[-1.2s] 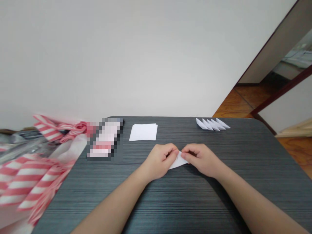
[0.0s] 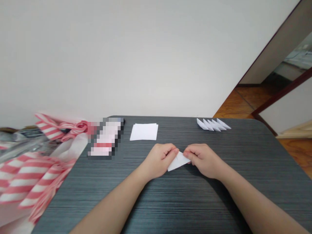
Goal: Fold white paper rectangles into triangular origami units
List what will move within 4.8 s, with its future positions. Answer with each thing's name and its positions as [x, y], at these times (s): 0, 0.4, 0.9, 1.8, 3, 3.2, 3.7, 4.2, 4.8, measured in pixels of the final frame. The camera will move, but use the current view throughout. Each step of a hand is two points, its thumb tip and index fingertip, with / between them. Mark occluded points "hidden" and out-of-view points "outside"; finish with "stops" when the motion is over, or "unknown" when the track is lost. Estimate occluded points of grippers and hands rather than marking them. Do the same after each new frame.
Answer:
folded white paper triangle: [179, 161] [179, 157] [179, 150] [179, 155] [180, 157] [181, 154] [181, 154] [184, 151] [184, 150]
left hand: [178, 150]/[175, 160] [179, 149]/[177, 159] [178, 147]/[179, 157] [179, 149]/[175, 158] [180, 151]/[177, 161] [182, 155]/[181, 157] [181, 152]/[181, 157] [180, 150]/[179, 163] [182, 153]/[180, 163]
right hand: [185, 154]/[187, 163] [185, 153]/[188, 160] [186, 155]/[183, 149] [184, 160]/[183, 159] [186, 154]/[186, 153] [187, 153]/[186, 151] [185, 155]/[187, 163] [185, 154]/[186, 159] [184, 155]/[185, 160]

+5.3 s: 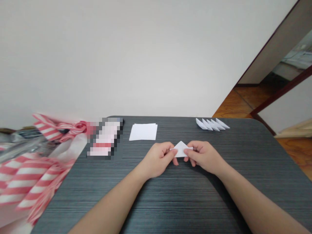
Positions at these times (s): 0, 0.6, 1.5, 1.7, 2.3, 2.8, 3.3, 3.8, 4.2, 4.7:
left hand: [178, 151]/[176, 163] [174, 146]/[173, 158] [176, 146]/[180, 153] [178, 147]/[176, 154] [178, 151]/[174, 161] [174, 143]/[173, 150] [176, 146]/[177, 154] [180, 153]/[179, 156] [178, 149]/[177, 160] [179, 152]/[177, 160]
right hand: [183, 152]/[185, 159] [186, 148]/[188, 156] [186, 151]/[182, 150] [179, 162]/[176, 154] [184, 152]/[181, 149] [186, 155]/[182, 153] [186, 153]/[183, 152] [187, 150]/[187, 148] [185, 149]/[184, 148] [185, 148]/[186, 156]

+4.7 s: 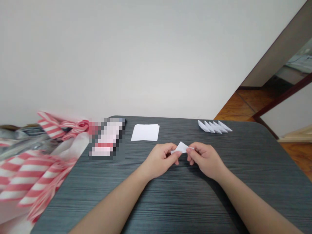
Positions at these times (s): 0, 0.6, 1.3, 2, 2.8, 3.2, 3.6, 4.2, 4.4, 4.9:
right hand: [187, 150]/[188, 158] [184, 155]/[186, 162] [185, 154]/[187, 161] [187, 151]/[189, 158] [190, 147]/[190, 152] [187, 152]/[187, 158] [190, 147]/[187, 150] [191, 148]/[190, 149] [192, 150]/[191, 152] [190, 150]/[186, 150]

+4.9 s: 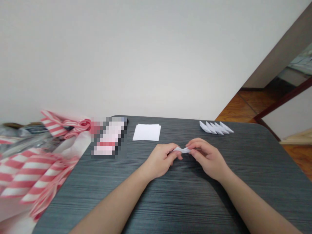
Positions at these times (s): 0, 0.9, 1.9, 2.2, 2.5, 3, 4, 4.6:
left hand: [179, 152]/[181, 159] [180, 151]/[184, 148] [181, 152]/[187, 151] [182, 152]/[187, 152] [182, 152]/[186, 153] stops

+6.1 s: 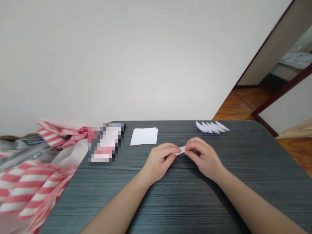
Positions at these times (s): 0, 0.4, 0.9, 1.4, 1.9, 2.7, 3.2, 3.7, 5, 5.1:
folded white paper triangle: [180, 151] [181, 151] [181, 152] [181, 152] [179, 153] [177, 155] [173, 166] [174, 165] [177, 160] [177, 157]
left hand: [176, 153]/[183, 154] [175, 154]/[183, 154] [175, 154]/[185, 154] [179, 155]/[183, 155] [179, 157]/[181, 155] [180, 156]/[182, 159] [182, 155]/[180, 160] stops
right hand: [187, 152]/[186, 153] [187, 151]/[187, 151] [187, 150]/[184, 153] [187, 151]/[184, 151] [185, 153]/[183, 154] [185, 154]/[183, 155] [185, 157]/[179, 161] [188, 151]/[183, 153] [184, 157]/[187, 164] [185, 155]/[189, 163]

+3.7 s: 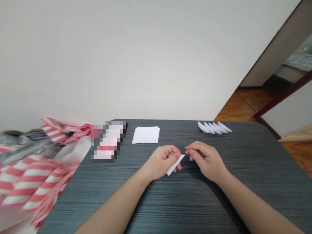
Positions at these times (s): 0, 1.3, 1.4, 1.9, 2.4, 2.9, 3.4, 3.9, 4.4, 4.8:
folded white paper triangle: [175, 164] [179, 159] [179, 156] [180, 154] [181, 153] [180, 153] [182, 148] [182, 149] [182, 154] [184, 151]
left hand: [183, 154]/[181, 161] [183, 156]/[182, 162] [183, 155]/[181, 161] [182, 154]/[179, 164] [182, 154]/[179, 163] [182, 154]/[179, 163] [182, 151]/[179, 159] [179, 147]/[176, 151] [180, 149]/[178, 151] [178, 147]/[180, 151]
right hand: [190, 151]/[185, 152] [186, 157]/[189, 164] [187, 155]/[190, 163] [187, 155]/[191, 162] [190, 149]/[192, 160] [188, 153]/[192, 162] [191, 149]/[194, 158] [188, 155]/[192, 163] [183, 164]/[187, 168] [189, 152]/[186, 156]

